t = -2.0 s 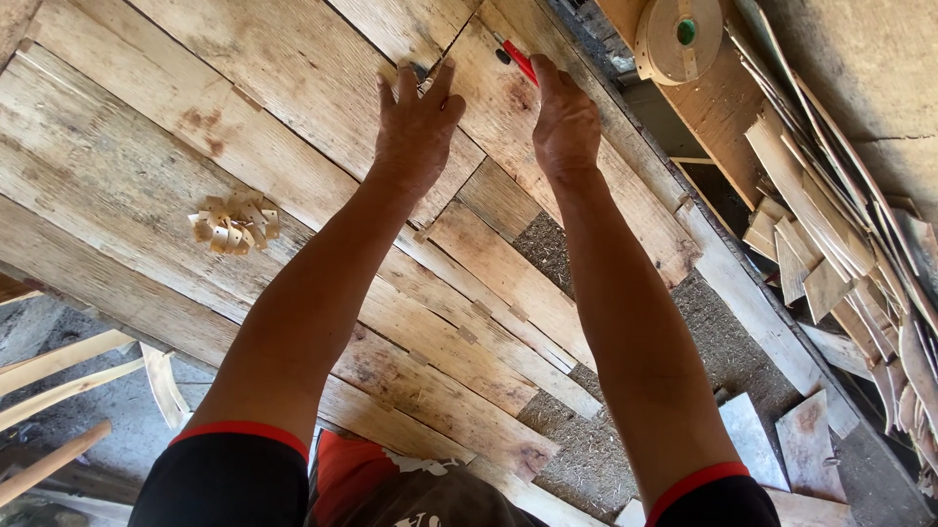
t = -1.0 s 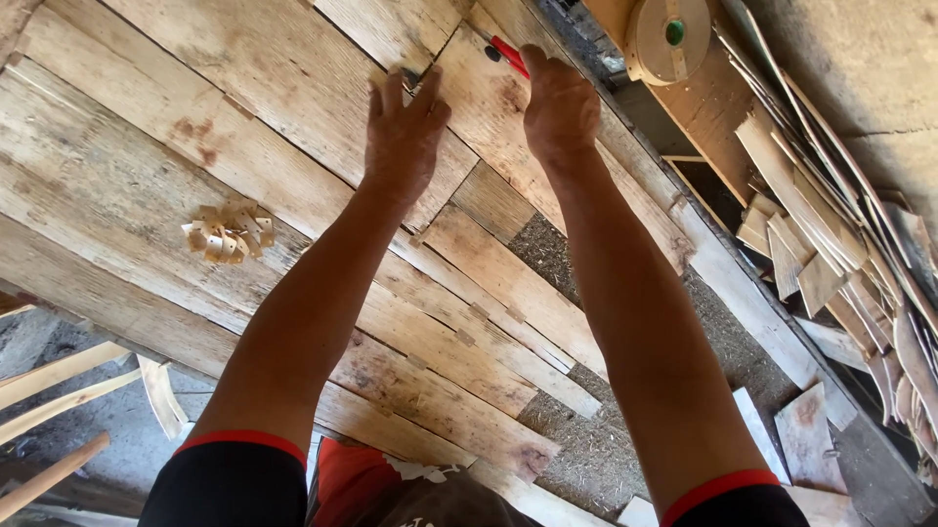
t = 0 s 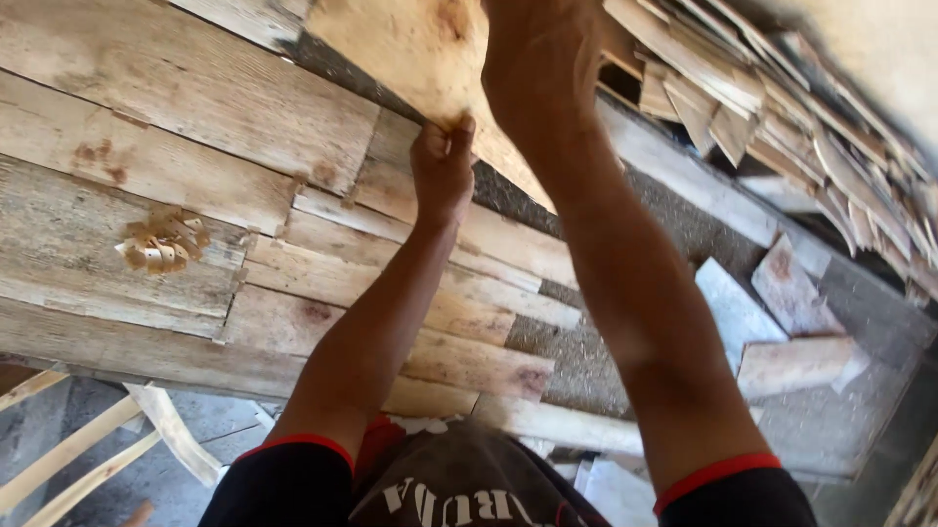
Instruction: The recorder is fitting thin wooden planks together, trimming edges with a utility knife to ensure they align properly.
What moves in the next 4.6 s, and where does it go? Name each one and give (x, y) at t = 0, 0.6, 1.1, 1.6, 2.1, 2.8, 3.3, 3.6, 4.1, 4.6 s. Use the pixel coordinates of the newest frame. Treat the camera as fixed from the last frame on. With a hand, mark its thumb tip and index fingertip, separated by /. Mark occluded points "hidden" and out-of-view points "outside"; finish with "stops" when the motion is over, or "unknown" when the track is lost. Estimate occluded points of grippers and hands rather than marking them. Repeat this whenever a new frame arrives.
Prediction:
red utility knife: (573, 87) (829, 245) (751, 276) (714, 243) (680, 234) (677, 235) (679, 247) (675, 250) (672, 259) (674, 234)
wide thin wooden plank with a knot: (457, 66) (686, 315) (646, 342) (647, 335) (629, 331) (626, 327) stops
left hand: (468, 119)/(468, 135) (649, 289)/(639, 288) (629, 299)/(615, 290) (638, 371)/(650, 335) (596, 377)/(618, 358) stops
right hand: (514, 49)/(492, 15) (842, 280)/(844, 241) (744, 304)/(755, 275) (706, 275)/(720, 241) (672, 261)/(688, 232) (678, 259)/(677, 235) (679, 271)/(682, 248) (679, 274)/(677, 251) (668, 283)/(681, 257) (668, 257)/(685, 232)

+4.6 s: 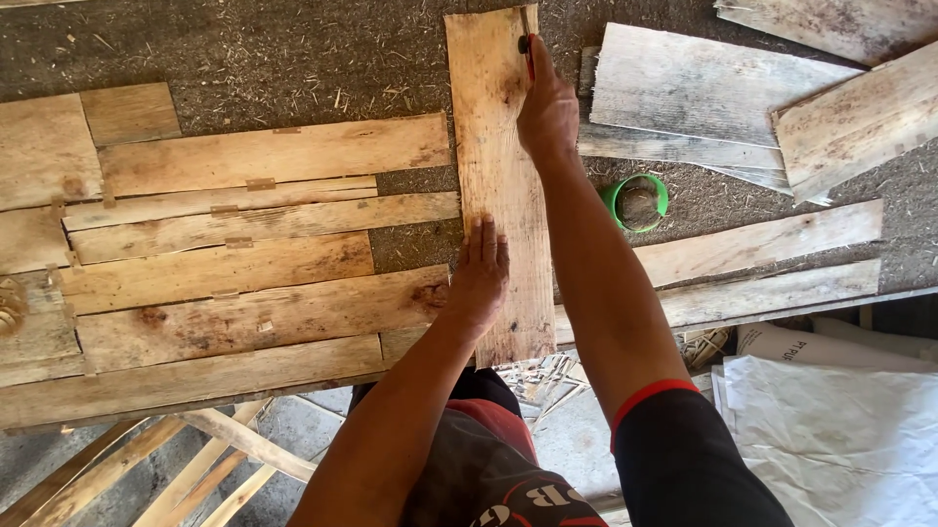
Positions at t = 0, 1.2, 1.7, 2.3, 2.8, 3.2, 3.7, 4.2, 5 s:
red utility knife: (528, 50) (526, 58) (521, 65) (522, 82) (524, 94) (525, 104) (528, 118) (527, 146) (532, 174)
right hand: (541, 82)/(540, 38) (544, 102)/(532, 53) (537, 113)/(530, 58) (541, 131)/(533, 77) (542, 144)/(534, 94) (540, 147)/(533, 103) (540, 152)/(537, 117) (541, 180)/(536, 146) (552, 221)/(541, 176)

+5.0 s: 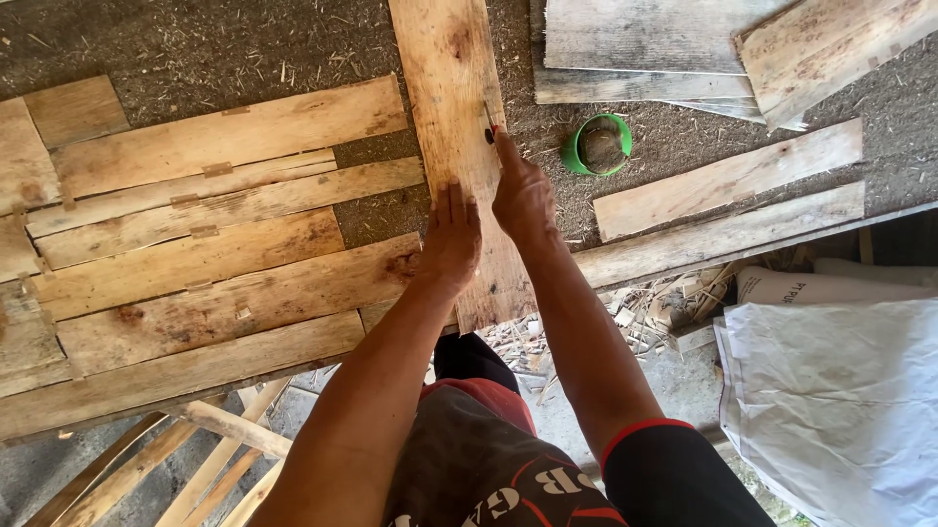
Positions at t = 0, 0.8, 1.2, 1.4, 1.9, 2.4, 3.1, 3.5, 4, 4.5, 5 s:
red utility knife: (494, 136) (501, 164) (501, 183) (508, 205) (487, 76) (480, 55) (477, 54) (480, 64) (486, 89) (488, 118) (496, 146)
right hand: (520, 182)/(504, 136) (519, 201)/(510, 164) (516, 219)/(511, 186) (521, 239)/(515, 203) (502, 92)/(493, 63) (498, 82)/(486, 38) (498, 90)/(483, 37) (505, 87)/(487, 56) (505, 114)/(489, 78) (507, 144)/(492, 111) (513, 169)/(502, 143)

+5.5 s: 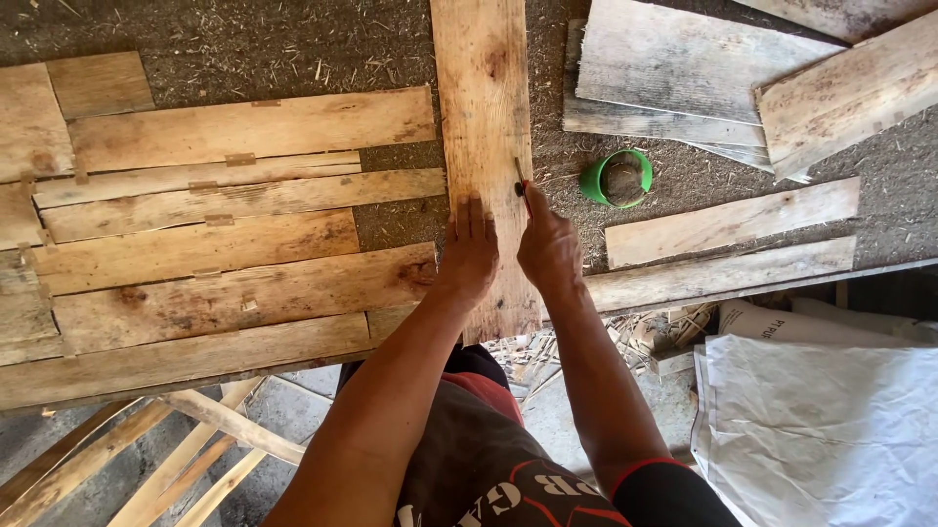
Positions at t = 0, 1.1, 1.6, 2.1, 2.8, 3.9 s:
red utility knife: (523, 190) (530, 141) (511, 109) (509, 117) (510, 133) (516, 165)
wide thin wooden plank with a knot: (488, 152) (488, 90) (475, 56) (476, 65) stops
left hand: (482, 243)/(484, 206) (481, 232)/(485, 173) (465, 205)/(487, 168) (469, 206)/(485, 171) (465, 204)/(485, 169) (467, 213)/(488, 170)
right hand: (540, 213)/(530, 184) (542, 164)/(538, 129) (516, 164)/(520, 106) (504, 176)/(518, 116) (518, 187)/(522, 132) (529, 210)/(527, 165)

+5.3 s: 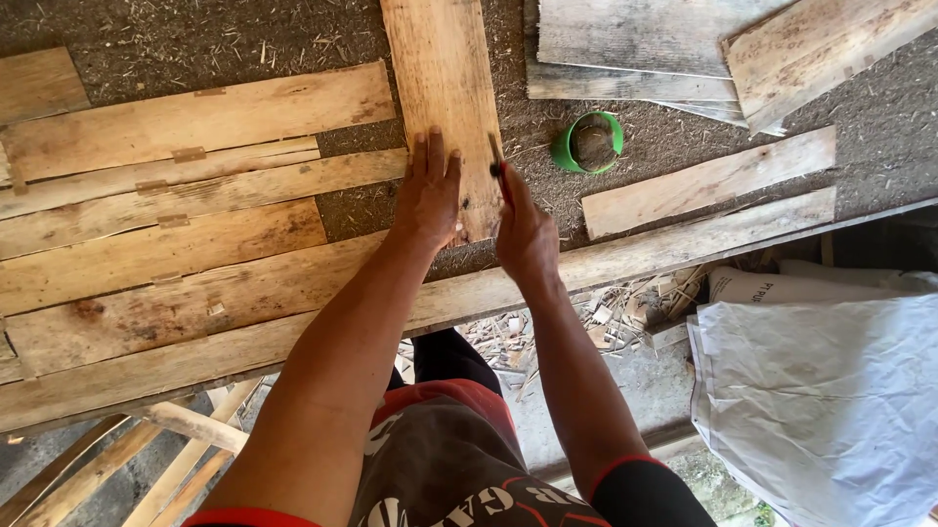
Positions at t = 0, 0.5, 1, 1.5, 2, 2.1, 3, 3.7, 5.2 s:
red utility knife: (500, 171) (487, 121) (486, 125) (487, 135) (490, 147) (490, 153) (497, 187) (501, 208) (518, 263)
left hand: (434, 196)/(456, 147) (439, 196)/(455, 148) (432, 193)/(457, 147) (439, 202)/(455, 148) (440, 210)/(457, 143) (437, 205)/(456, 144) (444, 222)/(458, 143) (443, 221)/(459, 143) (438, 210)/(457, 142)
right hand: (513, 198)/(508, 166) (497, 147)/(497, 110) (504, 153)/(494, 114) (506, 172)/(496, 128) (506, 180)/(497, 140) (511, 194)/(501, 147) (516, 222)/(506, 184) (517, 244)/(510, 208) (532, 289)/(529, 260)

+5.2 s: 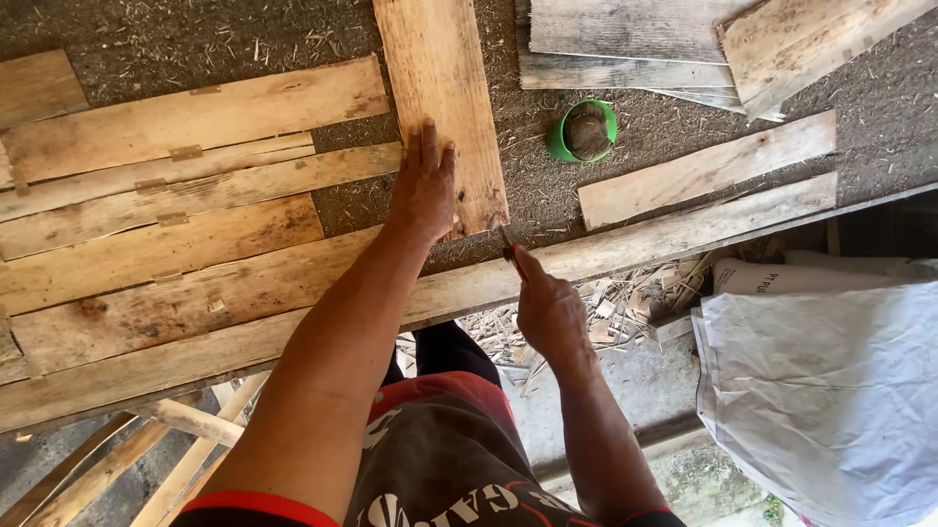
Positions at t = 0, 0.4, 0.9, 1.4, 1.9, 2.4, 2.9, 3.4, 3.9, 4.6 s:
red utility knife: (513, 255) (481, 112) (479, 113) (477, 111) (481, 130) (484, 163) (491, 186) (494, 204) (502, 224) (512, 255)
left hand: (433, 204)/(450, 136) (440, 190)/(449, 144) (427, 186)/(449, 141) (424, 188)/(447, 139) (425, 195)/(446, 140) (435, 209)/(449, 136) (438, 210)/(448, 134) (437, 201)/(447, 140) (441, 206)/(450, 144) (446, 183)/(455, 135)
right hand: (528, 281)/(524, 252) (494, 130)/(486, 101) (495, 138)/(488, 104) (492, 137)/(490, 101) (498, 155)/(487, 127) (502, 195)/(493, 157) (505, 216)/(497, 182) (506, 240)/(498, 203) (509, 253)/(508, 221) (518, 291)/(518, 248)

